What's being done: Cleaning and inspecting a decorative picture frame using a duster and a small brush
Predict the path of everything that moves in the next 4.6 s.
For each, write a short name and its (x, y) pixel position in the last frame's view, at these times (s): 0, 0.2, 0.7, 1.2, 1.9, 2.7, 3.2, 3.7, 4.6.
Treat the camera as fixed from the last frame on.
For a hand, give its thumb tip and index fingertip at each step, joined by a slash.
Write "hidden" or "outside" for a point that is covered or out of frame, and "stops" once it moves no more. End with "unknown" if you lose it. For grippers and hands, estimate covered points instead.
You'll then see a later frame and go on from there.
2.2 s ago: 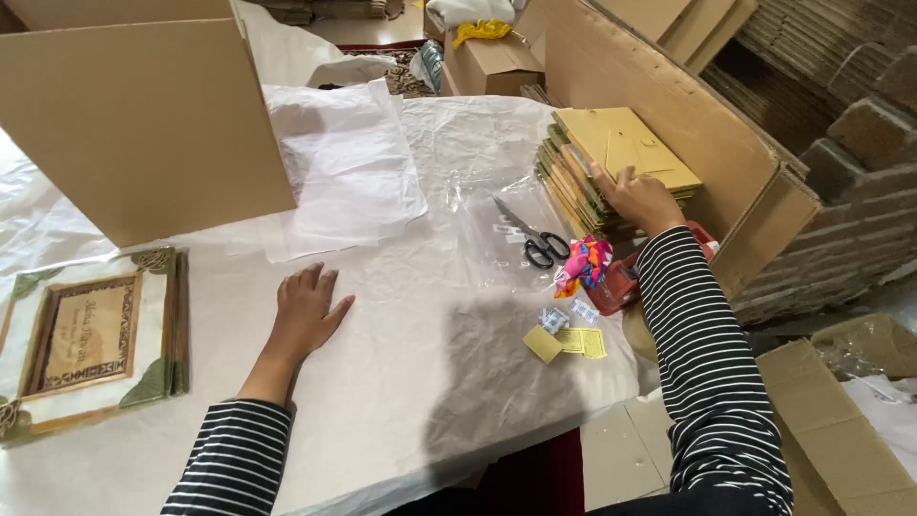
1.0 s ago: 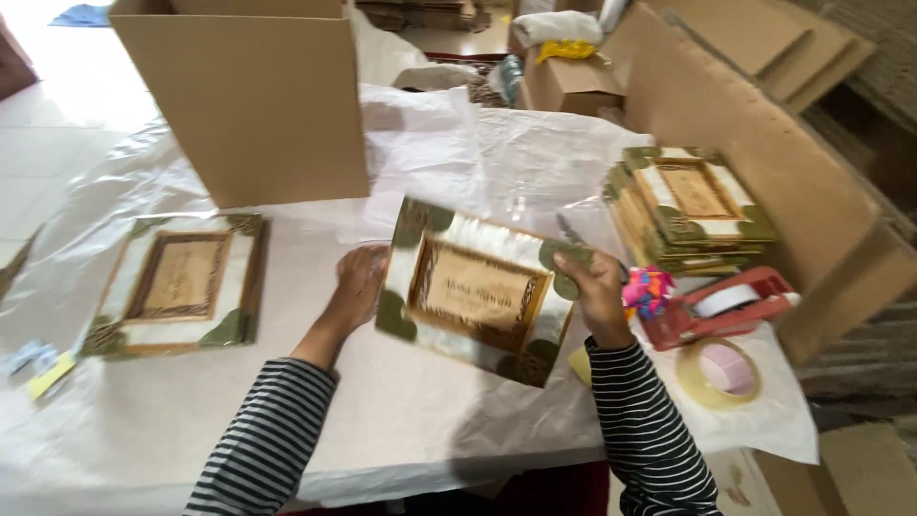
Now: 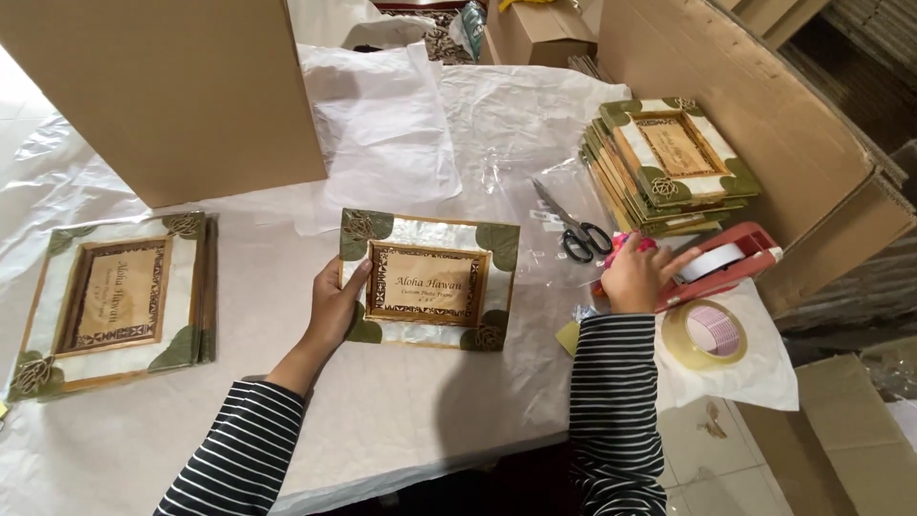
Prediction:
pink multicolored dusting cloth: (625, 248) (615, 252) (467, 210) (352, 235) (438, 204) (465, 202) (475, 204) (486, 207) (487, 209)
left hand: (380, 252)/(372, 270) (374, 253)/(367, 267) (362, 255)/(359, 268) (352, 255)/(360, 262) (351, 262)/(362, 265) (347, 254)/(357, 266) (347, 254)/(356, 265) (345, 259)/(358, 263) (341, 263)/(356, 261)
right hand: (612, 263)/(636, 239) (626, 248)/(632, 243) (483, 216)/(491, 190) (367, 281)/(372, 236) (463, 229)/(451, 193) (477, 218)/(480, 196) (485, 215)/(474, 190) (484, 212)/(487, 198) (491, 213)/(494, 194)

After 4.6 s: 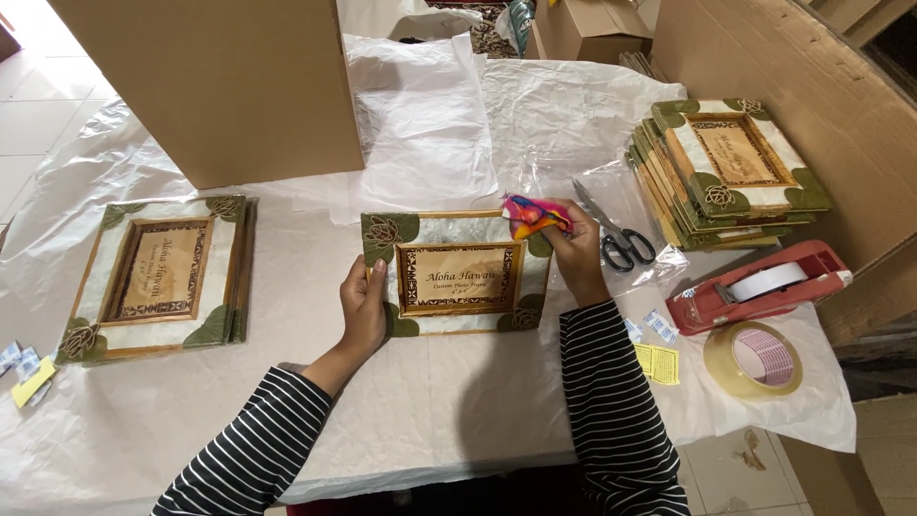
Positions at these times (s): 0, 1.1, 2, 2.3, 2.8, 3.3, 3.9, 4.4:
pink multicolored dusting cloth: (534, 216) (530, 216) (540, 212) (563, 208) (521, 213) (551, 205) (554, 202) (543, 205)
right hand: (535, 220)/(540, 201) (523, 221)/(520, 201) (539, 215)/(533, 203) (564, 212)/(562, 196) (517, 226)/(518, 202) (546, 213)/(546, 191) (553, 212)/(550, 192) (533, 221)/(539, 194)

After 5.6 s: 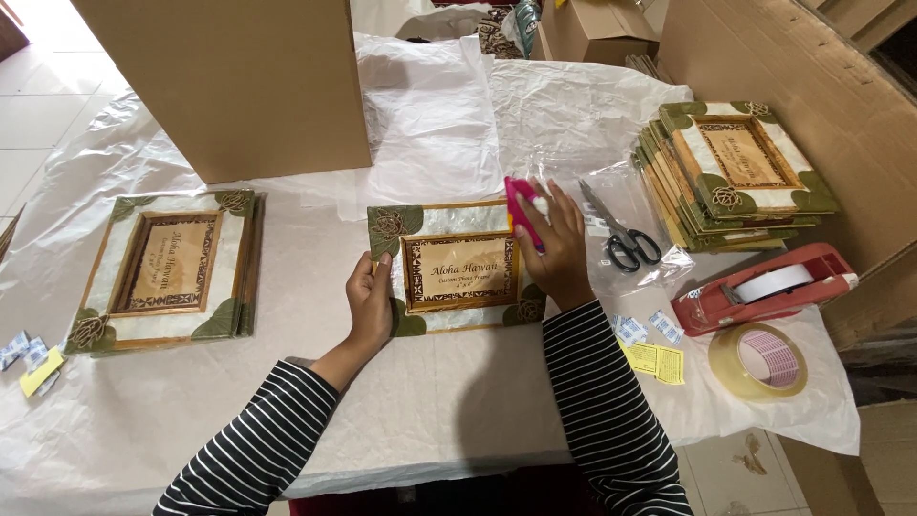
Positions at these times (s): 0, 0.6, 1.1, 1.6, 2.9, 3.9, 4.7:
pink multicolored dusting cloth: (524, 209) (548, 200) (549, 199) (527, 214) (537, 218) (455, 234) (450, 223)
right hand: (518, 226)/(516, 197) (533, 222)/(541, 184) (548, 213)/(549, 182) (518, 229)/(521, 199) (543, 229)/(538, 217) (460, 264)/(435, 248) (451, 271)/(437, 238)

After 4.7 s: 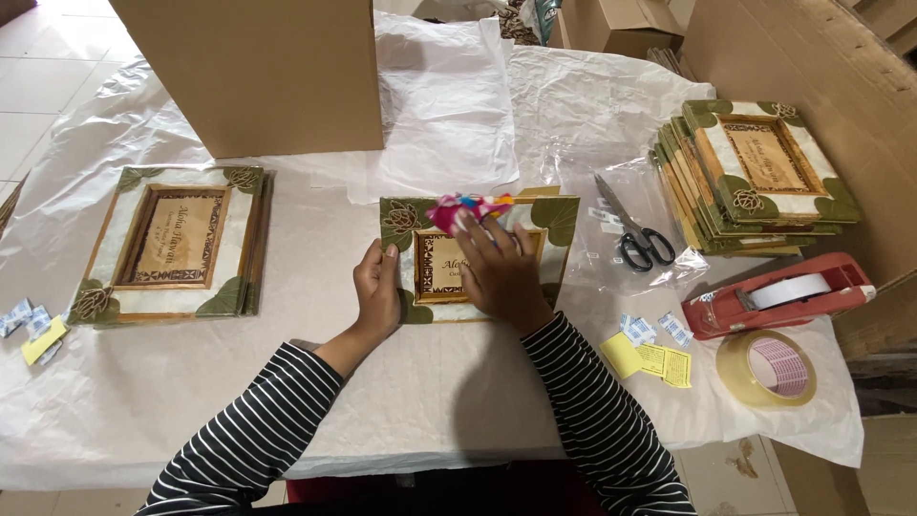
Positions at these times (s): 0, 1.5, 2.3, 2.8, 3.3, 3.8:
pink multicolored dusting cloth: (467, 212) (524, 220) (503, 231) (512, 227) (465, 233) (473, 238)
right hand: (464, 262)/(453, 227) (515, 249)/(515, 225) (511, 243)/(511, 235) (501, 239)/(512, 213) (459, 263)/(454, 231) (457, 262)/(456, 242)

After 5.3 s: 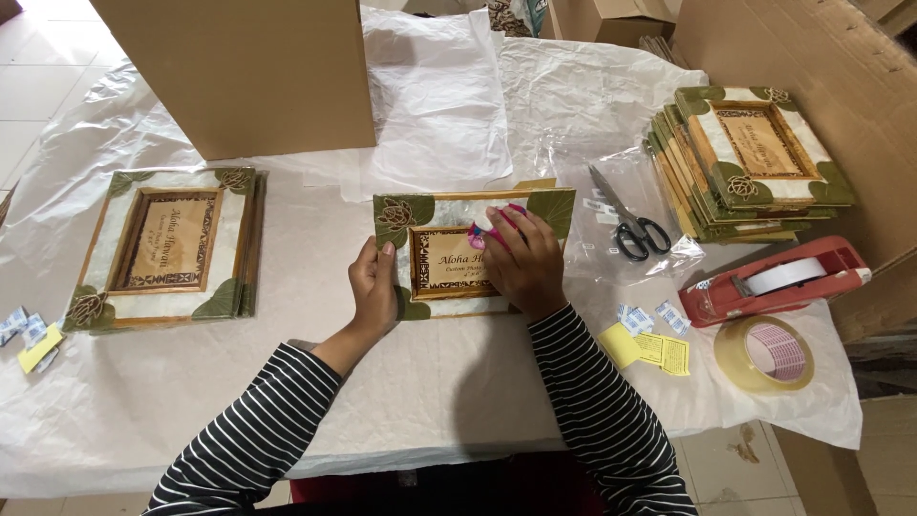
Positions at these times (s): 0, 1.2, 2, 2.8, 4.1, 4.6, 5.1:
green and white decorative picture frame: (473, 257) (473, 256) (475, 262) (453, 237) (453, 237) (455, 239) (463, 241)
pink multicolored dusting cloth: (496, 226) (482, 226) (442, 240) (427, 272) (483, 273) (499, 233) (482, 238)
left hand: (386, 244)/(399, 244) (385, 244)/(400, 247) (390, 239)/(407, 248) (368, 228)/(384, 233) (362, 236)/(379, 232) (366, 236)/(384, 239) (381, 249)/(395, 245)
right hand: (485, 240)/(481, 231) (476, 247)/(468, 233) (417, 286)/(423, 254) (421, 302)/(418, 287) (482, 277)/(483, 267) (498, 238)/(501, 234) (474, 255)/(475, 237)

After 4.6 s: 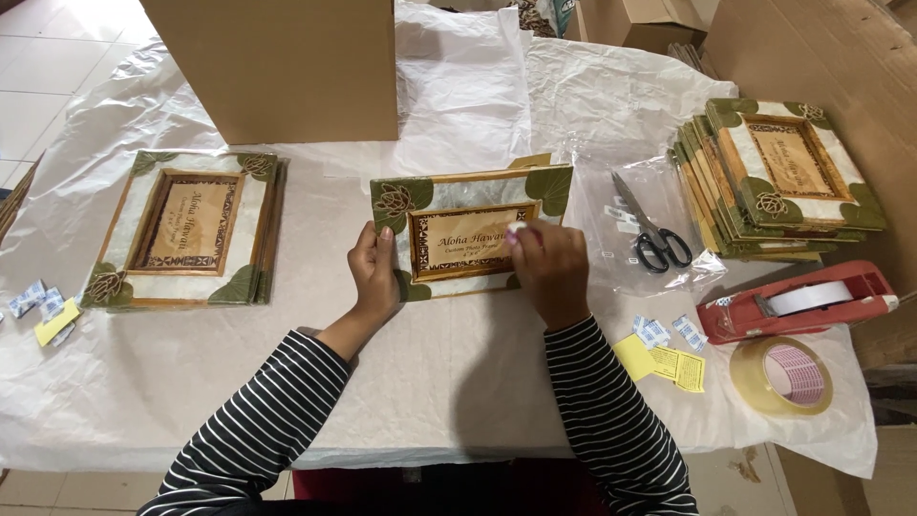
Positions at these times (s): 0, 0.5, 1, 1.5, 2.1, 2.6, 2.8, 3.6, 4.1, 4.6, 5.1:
pink multicolored dusting cloth: (516, 234) (499, 238) (469, 244) (438, 256) (456, 271) (502, 234) (514, 240) (436, 274) (451, 273) (491, 252) (534, 230)
left hand: (383, 229)/(400, 232) (397, 243)/(411, 239) (401, 243)/(410, 228) (403, 240)/(408, 230) (434, 247)/(414, 233) (432, 242)/(412, 233) (431, 242)/(413, 233) (432, 240)/(412, 229) (432, 242)/(412, 226) (422, 235)/(409, 225) (412, 235)/(412, 231)
right hand: (515, 239)/(518, 235) (489, 254)/(492, 237) (460, 269)/(467, 241) (429, 305)/(423, 265) (456, 280)/(457, 280) (500, 241)/(506, 237) (513, 242)/(520, 240) (447, 285)/(434, 282) (454, 286)/(451, 284) (520, 262)/(517, 257) (539, 235)/(535, 223)

